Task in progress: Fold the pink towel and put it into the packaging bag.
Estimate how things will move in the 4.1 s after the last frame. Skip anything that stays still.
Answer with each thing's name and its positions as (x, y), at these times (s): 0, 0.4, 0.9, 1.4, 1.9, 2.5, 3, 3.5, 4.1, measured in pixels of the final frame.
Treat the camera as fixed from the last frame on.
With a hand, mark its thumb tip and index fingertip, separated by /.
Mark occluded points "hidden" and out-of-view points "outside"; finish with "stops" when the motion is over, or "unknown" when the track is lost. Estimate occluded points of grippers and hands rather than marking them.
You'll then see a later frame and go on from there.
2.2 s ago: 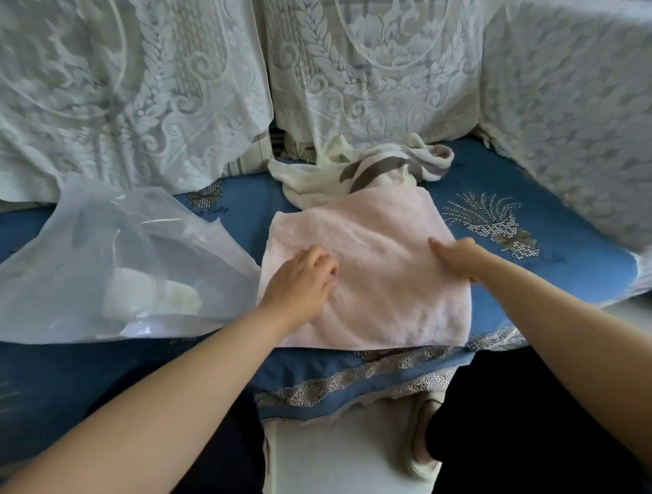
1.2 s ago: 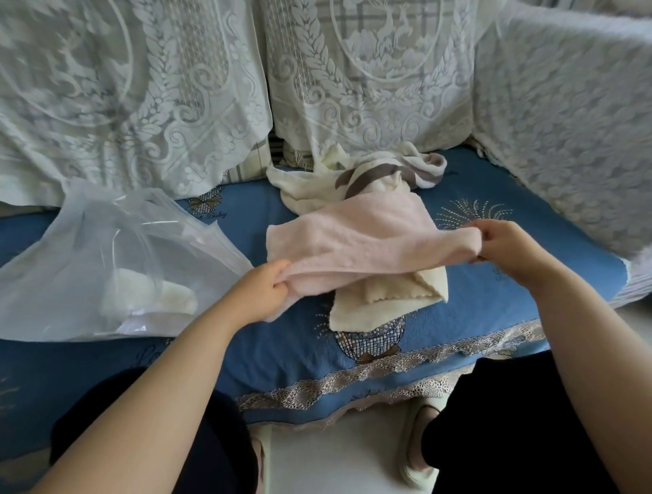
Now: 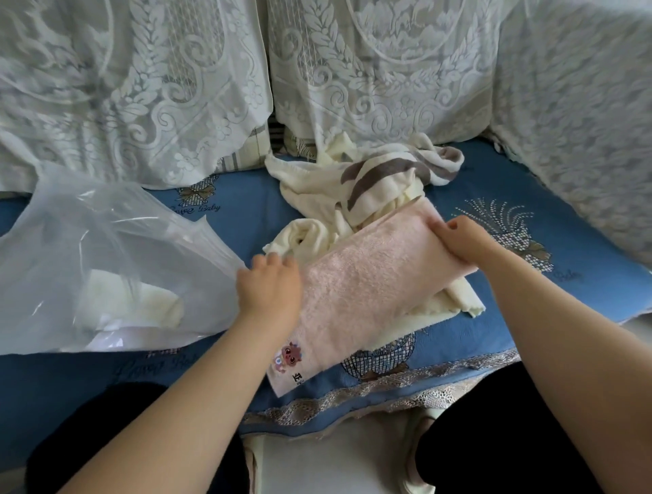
pink towel: (365, 290) (371, 279) (369, 294) (338, 295) (348, 308) (294, 341) (280, 375) (270, 386) (238, 464)
left hand: (296, 283)/(287, 261) (402, 283)/(396, 247) (333, 202)/(375, 227) (339, 243)/(341, 226) (340, 282)/(332, 266) (264, 251)/(304, 268) (267, 319)/(263, 311) (266, 297)/(281, 295) (259, 328)/(281, 268)
right hand: (429, 216)/(446, 242) (452, 232)/(451, 246) (400, 276)/(387, 252) (374, 323)/(345, 301) (363, 304)/(379, 304) (343, 345)/(337, 299) (312, 353)/(350, 324) (312, 350)/(326, 325) (342, 353)/(302, 306)

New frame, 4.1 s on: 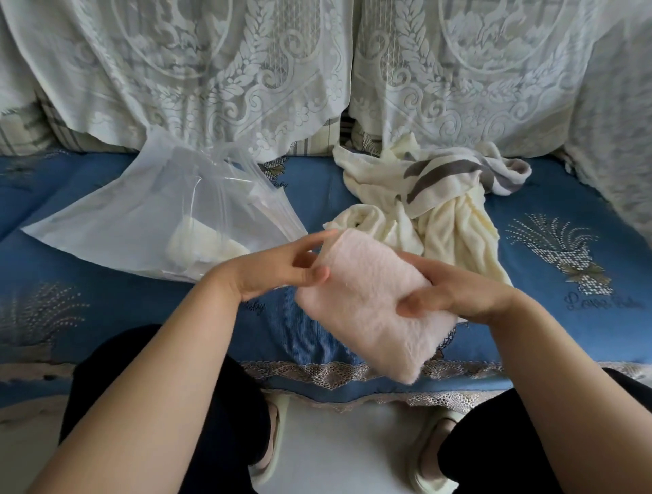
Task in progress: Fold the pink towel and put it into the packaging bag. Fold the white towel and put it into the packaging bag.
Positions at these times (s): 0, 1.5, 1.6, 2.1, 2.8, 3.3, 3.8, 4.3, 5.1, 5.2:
pink towel: (373, 304) (285, 220) (286, 229) (282, 237) (256, 191) (241, 205) stops
small cream-white towel: (377, 224) (377, 224) (377, 224) (377, 224) (377, 224) (377, 224) (365, 237) (378, 237) (406, 240) (401, 229)
translucent plastic packaging bag: (178, 212) (176, 208) (177, 209) (177, 212) (177, 213) (178, 218) (183, 219) (194, 222) stops
left hand: (338, 270)/(353, 234) (210, 240)/(199, 173) (198, 234)/(194, 182) (233, 231)/(218, 174) (255, 228)/(248, 187) (248, 244)/(245, 204) (282, 235)/(272, 190) (369, 217)/(371, 259) (392, 202)/(390, 202) (377, 187)/(375, 187)
right hand: (400, 310)/(366, 268) (308, 230)/(298, 229) (308, 237)/(303, 235) (299, 229)/(313, 215) (282, 207)/(277, 206) (297, 221)/(286, 219) (358, 218)/(362, 213) (386, 223)/(390, 233) (434, 214)/(428, 224) (447, 197)/(450, 218)

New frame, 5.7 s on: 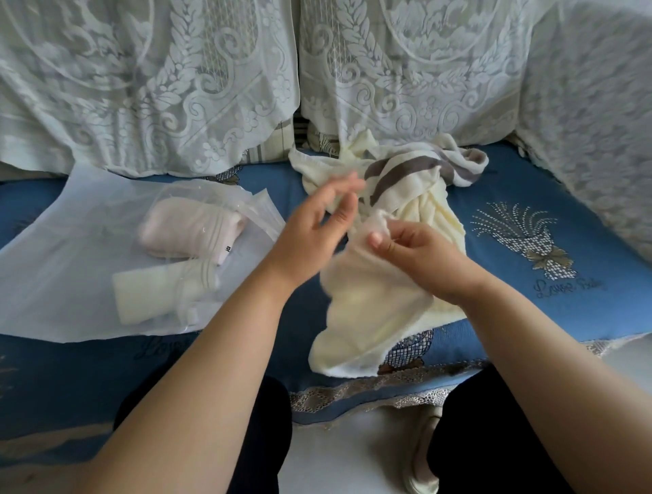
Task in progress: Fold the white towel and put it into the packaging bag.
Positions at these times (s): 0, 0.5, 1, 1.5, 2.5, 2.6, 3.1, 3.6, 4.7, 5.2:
small cream-white towel: (369, 295) (364, 277) (408, 264) (365, 299) (356, 293) (355, 297) (370, 306) (378, 307) (356, 261) (338, 300)
left hand: (357, 197)/(367, 184) (309, 181)/(294, 210) (353, 240)/(325, 251) (307, 224)/(305, 217) (312, 202)/(315, 193) (325, 205)/(327, 200) (362, 222)/(378, 219) (390, 235)/(387, 237) (272, 152)/(282, 174) (295, 158)/(302, 167)
right hand: (365, 233)/(366, 256) (399, 280)/(389, 277) (509, 192)/(492, 208) (463, 220)/(458, 217) (362, 235)/(373, 235) (354, 240)/(356, 237) (364, 222)/(373, 225) (370, 224)/(400, 237) (451, 224)/(470, 220) (377, 325)/(394, 339)

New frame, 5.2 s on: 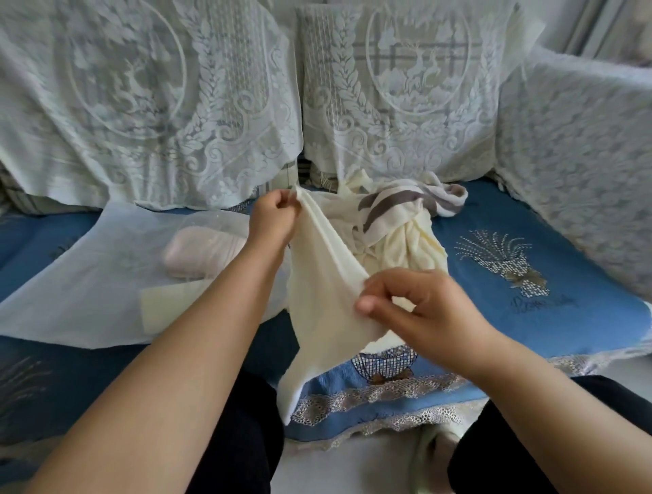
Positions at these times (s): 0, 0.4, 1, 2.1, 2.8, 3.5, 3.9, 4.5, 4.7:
small cream-white towel: (326, 295) (354, 288) (357, 311) (362, 307) (364, 305) (366, 301) (367, 291) (363, 296) (359, 299)
left hand: (296, 192)/(302, 199) (296, 193)/(302, 193) (290, 237)/(293, 243) (311, 308)/(308, 306) (307, 321)/(311, 289) (342, 369)/(339, 327) (313, 336)/(323, 343) (297, 271)/(301, 264) (293, 283)/(302, 267)
right hand: (349, 302)/(363, 315) (407, 285)/(427, 273) (407, 252)/(415, 250) (375, 295)/(378, 286) (375, 296)/(377, 285) (389, 367)/(375, 339) (410, 320)/(400, 325) (403, 258)/(414, 268) (396, 258)/(404, 241)

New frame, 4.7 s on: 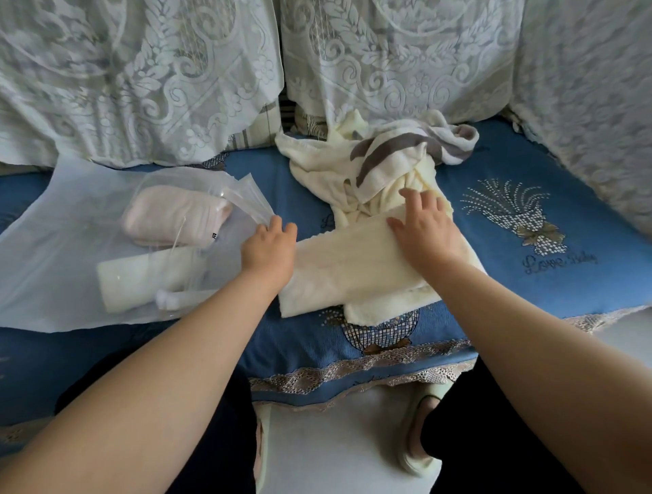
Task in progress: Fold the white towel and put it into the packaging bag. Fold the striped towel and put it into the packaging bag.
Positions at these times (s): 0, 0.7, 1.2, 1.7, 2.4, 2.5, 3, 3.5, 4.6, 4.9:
small cream-white towel: (351, 265) (351, 265) (375, 240) (384, 247) (294, 238) (276, 246) (225, 230) (213, 229) (158, 259) (158, 259)
translucent plastic packaging bag: (127, 247) (127, 247) (127, 247) (127, 247) (106, 246) (108, 245) (115, 248) (113, 243) (129, 254) (129, 254)
left hand: (275, 250)/(286, 230) (313, 286)/(310, 261) (410, 266)/(407, 240) (374, 257)/(361, 258) (221, 257)/(202, 194) (201, 266)/(186, 207) (190, 275)/(178, 219) (159, 275)/(151, 294) (275, 243)/(264, 211) (316, 218)/(312, 202)
right hand: (395, 216)/(404, 196) (327, 295)/(329, 249) (387, 221)/(381, 248) (412, 215)/(426, 229) (294, 224)/(297, 220) (270, 231)/(275, 227) (231, 224)/(229, 226) (223, 236)/(214, 231) (335, 214)/(350, 194) (393, 193)/(388, 149)

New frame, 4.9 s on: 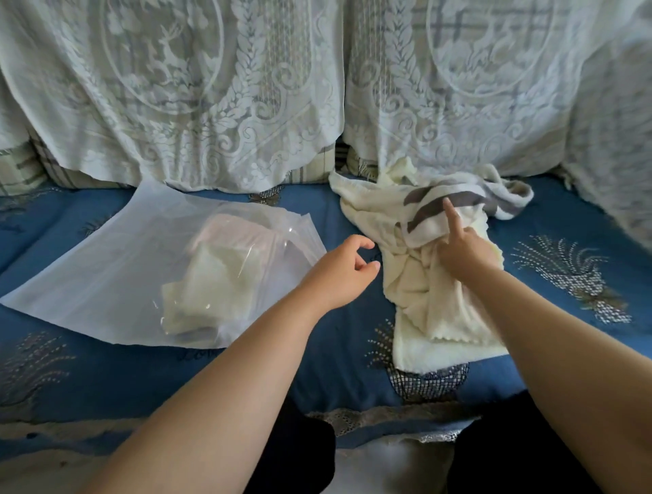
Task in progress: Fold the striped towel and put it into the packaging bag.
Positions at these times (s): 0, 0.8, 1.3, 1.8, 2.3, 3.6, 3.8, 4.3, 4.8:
brown and white striped towel: (458, 204) (463, 221) (403, 224) (417, 266) (407, 243) (407, 247) (419, 251) (386, 274) (393, 248)
left hand: (378, 261)/(373, 245) (416, 243)/(427, 240) (299, 200)/(312, 187) (431, 250)/(449, 254) (400, 230)/(401, 231) (349, 209)/(341, 212) (414, 239)/(404, 257) (424, 250)/(414, 259) (399, 239)/(394, 264)
right hand: (447, 242)/(446, 200) (426, 255)/(446, 243) (574, 221)/(578, 203) (455, 237)/(461, 228) (453, 215)/(454, 235) (507, 215)/(495, 231) (484, 221)/(467, 231) (423, 258)/(416, 230) (460, 236)/(451, 254)

